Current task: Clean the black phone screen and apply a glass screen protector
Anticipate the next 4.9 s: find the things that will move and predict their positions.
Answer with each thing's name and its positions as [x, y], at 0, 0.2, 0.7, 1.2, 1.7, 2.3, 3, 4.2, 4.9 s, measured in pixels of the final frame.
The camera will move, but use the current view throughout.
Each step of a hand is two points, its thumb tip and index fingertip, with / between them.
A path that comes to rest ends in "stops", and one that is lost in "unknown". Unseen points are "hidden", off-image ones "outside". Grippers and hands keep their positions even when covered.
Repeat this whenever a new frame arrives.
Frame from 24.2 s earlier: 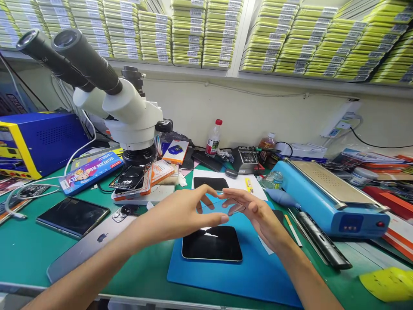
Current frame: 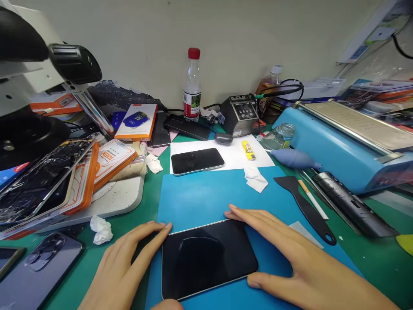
left hand: [175, 290]/[170, 228] [178, 286]/[171, 229] [174, 276]/[173, 227] [173, 278]/[167, 225] [175, 279]/[171, 230] [175, 279]/[171, 231] [173, 279]/[169, 230] [176, 278]/[169, 231] [175, 276]/[174, 230]
right hand: [249, 275]/[233, 211] [247, 271]/[232, 207] [247, 279]/[238, 197] [324, 204]/[279, 192] [319, 204]/[281, 191] [339, 243]/[283, 208] [300, 256]/[269, 226] [252, 301]/[249, 251] [247, 287]/[243, 241]

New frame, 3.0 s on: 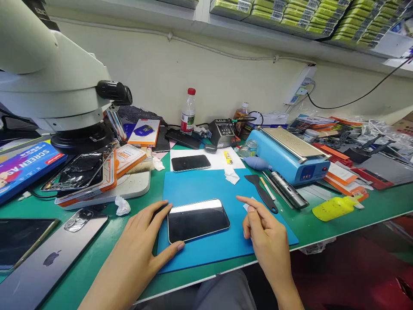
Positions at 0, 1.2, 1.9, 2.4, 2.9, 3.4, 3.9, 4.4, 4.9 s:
left hand: [175, 235]/[172, 205] [177, 235]/[173, 204] [177, 234]/[176, 204] [177, 236]/[184, 214] stops
right hand: [248, 205]/[236, 198] [224, 233]/[223, 210] [221, 224]/[221, 205] [220, 223]/[219, 206] [224, 224]/[223, 204] [219, 219]/[218, 202] stops

